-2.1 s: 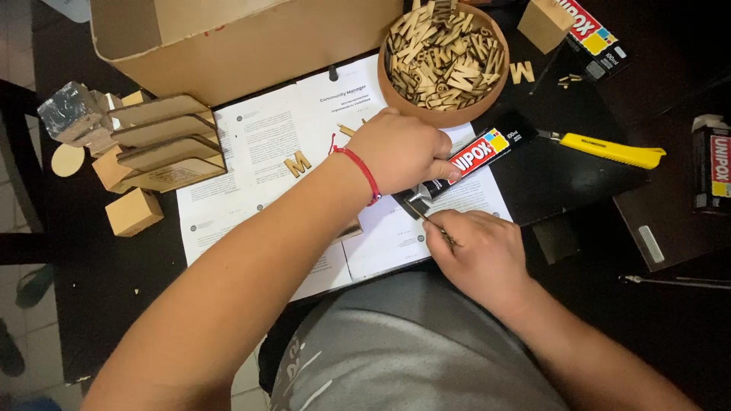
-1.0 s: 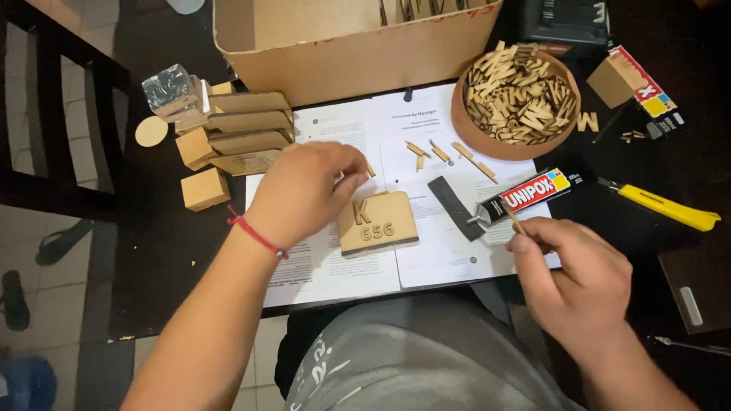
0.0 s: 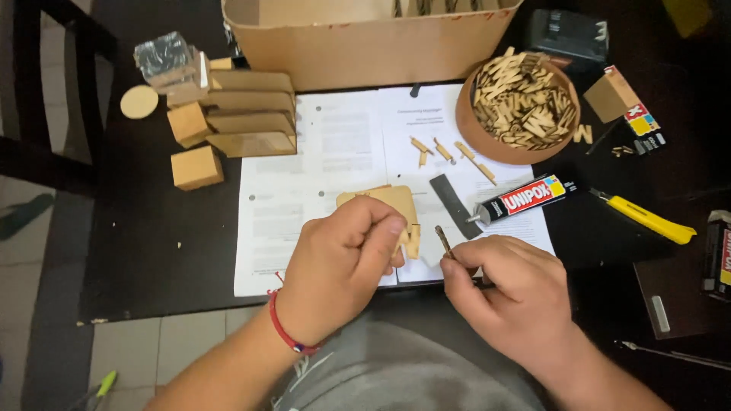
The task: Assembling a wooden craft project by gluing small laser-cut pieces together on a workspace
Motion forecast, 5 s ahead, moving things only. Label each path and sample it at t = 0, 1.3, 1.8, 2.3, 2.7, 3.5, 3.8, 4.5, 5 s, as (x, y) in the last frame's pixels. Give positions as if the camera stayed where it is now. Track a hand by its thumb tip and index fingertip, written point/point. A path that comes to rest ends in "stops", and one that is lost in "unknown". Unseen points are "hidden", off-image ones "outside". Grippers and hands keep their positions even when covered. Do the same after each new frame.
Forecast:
wooden letter M: (409, 241) (421, 261) (420, 263) (417, 264) (415, 260) (419, 270) (421, 274) (418, 269) (417, 270)
thin wooden applicator stick: (447, 245) (444, 258) (435, 280) (434, 286) (439, 263) (440, 283) (439, 278) (444, 278) (443, 260)
left hand: (394, 225)/(396, 236) (409, 247)/(405, 259) (409, 253)/(406, 260) (405, 249)/(405, 257) (399, 268)/(416, 232) (399, 272)/(418, 230) (401, 279)/(423, 242) (396, 275)/(413, 235) (396, 275)/(413, 233)
right hand: (450, 258)/(458, 271) (459, 272)/(459, 271) (449, 289)/(447, 282) (449, 291)/(453, 288) (457, 278)/(458, 275) (453, 295)/(456, 291) (461, 289)/(460, 290) (464, 290)/(462, 283) (462, 269)/(461, 268)

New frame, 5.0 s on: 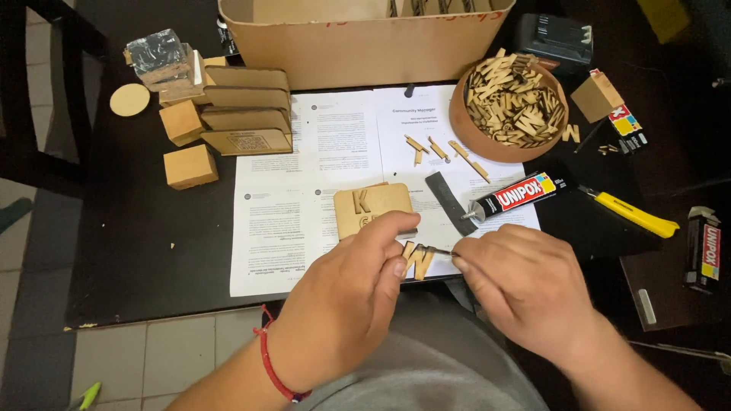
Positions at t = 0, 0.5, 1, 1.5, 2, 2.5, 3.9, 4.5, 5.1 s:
wooden letter M: (417, 260) (419, 260) (419, 263) (435, 224) (526, 185) (522, 185) (417, 182) (437, 215) (434, 220)
thin wooden applicator stick: (441, 251) (450, 260) (459, 248) (507, 236) (480, 242) (470, 233) (507, 212) (451, 231) (455, 232)
left hand: (396, 266)/(412, 224) (393, 266)/(410, 224) (397, 268)/(417, 240) (427, 240)/(435, 211) (509, 185)/(525, 171) (510, 183)/(521, 169) (407, 198)/(416, 164) (420, 233)/(435, 197) (417, 242)/(435, 206)
right hand: (461, 260)/(459, 259) (473, 271)/(468, 272) (478, 261)/(479, 258) (518, 259)/(516, 245) (480, 239)/(482, 240) (479, 238)/(478, 237) (513, 220)/(509, 215) (466, 245)/(468, 243) (475, 252)/(477, 252)

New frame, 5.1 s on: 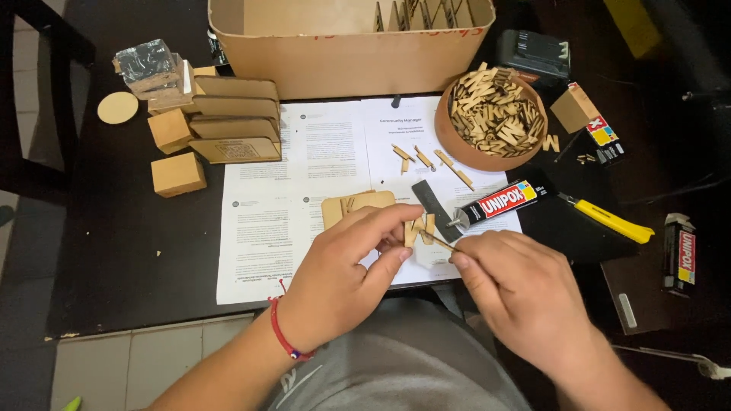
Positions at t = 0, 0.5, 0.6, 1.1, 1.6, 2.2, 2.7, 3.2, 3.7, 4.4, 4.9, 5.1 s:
wooden letter M: (419, 229) (421, 231) (421, 233) (424, 240) (425, 245) (424, 252) (423, 256) (423, 261) (421, 262) (420, 258) (417, 265) (416, 268)
thin wooden applicator stick: (440, 241) (432, 259) (439, 252) (438, 256) (435, 249) (439, 247) (441, 254) (443, 261) (443, 267) (445, 259) (442, 271) (447, 279)
left hand: (403, 251)/(420, 215) (403, 254)/(421, 214) (403, 254)/(420, 216) (407, 261)/(427, 221) (405, 264)/(425, 227) (405, 273)/(415, 218) (404, 274)/(413, 237) (405, 278)/(416, 245) (403, 281)/(412, 246) (401, 279)/(406, 244) (398, 283)/(403, 250) (395, 284)/(402, 251)
right hand: (459, 260)/(462, 260) (454, 270)/(456, 270) (459, 270)/(461, 264) (461, 268)/(465, 265) (458, 260)/(460, 255) (459, 259)/(465, 256) (463, 266)/(465, 261) (460, 268)/(471, 282) (463, 278)/(465, 281) (468, 273)/(469, 280) (465, 283)/(470, 292) (464, 278)/(472, 293)

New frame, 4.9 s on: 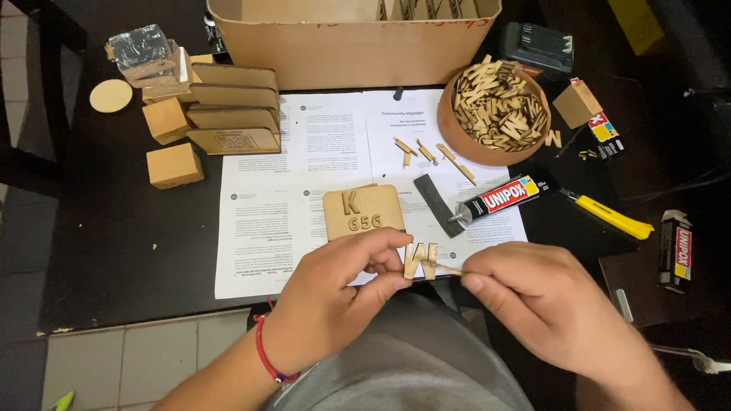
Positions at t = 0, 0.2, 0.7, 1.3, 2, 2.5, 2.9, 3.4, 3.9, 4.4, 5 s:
thin wooden applicator stick: (445, 267) (450, 275) (445, 287) (447, 288) (443, 280) (446, 279) (438, 289) (439, 281) (454, 264) (454, 286) (436, 273)
right hand: (469, 279)/(473, 288) (468, 274)/(475, 289) (471, 293)/(478, 314) (467, 291)/(492, 335) (462, 286)/(478, 327) (463, 287)/(486, 304) (459, 290)/(473, 305) (460, 286)/(464, 292) (472, 270)/(474, 276) (474, 292)/(471, 295) (456, 280)/(449, 265)

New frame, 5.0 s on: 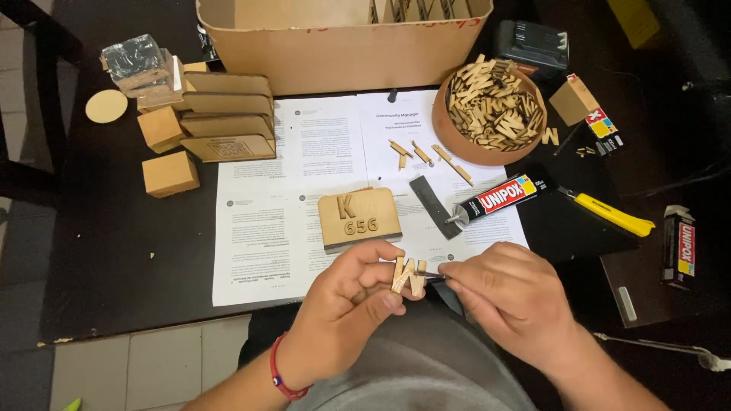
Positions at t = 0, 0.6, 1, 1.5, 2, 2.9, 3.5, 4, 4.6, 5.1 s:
wooden letter M: (409, 276) (415, 284) (412, 287) (411, 292) (411, 295) (408, 296) (411, 298) (383, 286) (380, 276) (378, 257)
thin wooden applicator stick: (432, 275) (433, 278) (431, 283) (448, 294) (433, 295) (432, 298) (436, 296) (440, 283) (465, 328) (422, 312)
left hand: (397, 296)/(401, 259) (400, 303)/(404, 266) (397, 304)/(404, 268) (399, 313)/(400, 273) (398, 315)/(403, 276) (392, 312)/(399, 275) (397, 319)/(400, 279) (374, 308)/(374, 268) (374, 303)/(363, 262) (363, 264)/(369, 261)
right hand: (452, 282)/(444, 267) (445, 282)/(439, 273) (448, 288)/(438, 276) (462, 298)/(449, 289) (447, 297)/(439, 294) (450, 298)/(444, 313) (455, 298)/(443, 287) (455, 289)/(448, 279) (436, 284)/(434, 301) (399, 267)/(393, 259)

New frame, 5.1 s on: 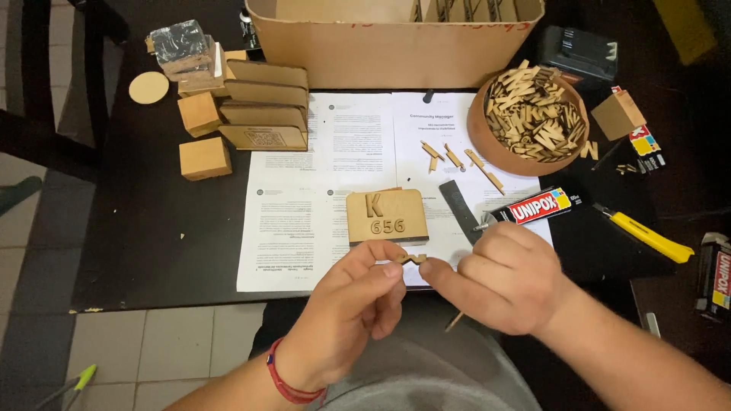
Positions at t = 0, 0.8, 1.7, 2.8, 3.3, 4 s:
wooden letter M: (411, 260) (409, 209) (394, 204) stops
thin wooden applicator stick: (456, 321) hidden hidden hidden (419, 237) hidden
left hand: (395, 266)/(400, 262) (352, 254)/(356, 257) (386, 248)/(389, 192) (380, 245)/(388, 206) (383, 240)/(389, 207) (385, 239)/(389, 209)
right hand: (434, 273)/(428, 264) (421, 226)/(418, 198) (410, 224)/(404, 201) (429, 215)/(416, 194) (409, 224)/(409, 204) (477, 292)/(506, 296)

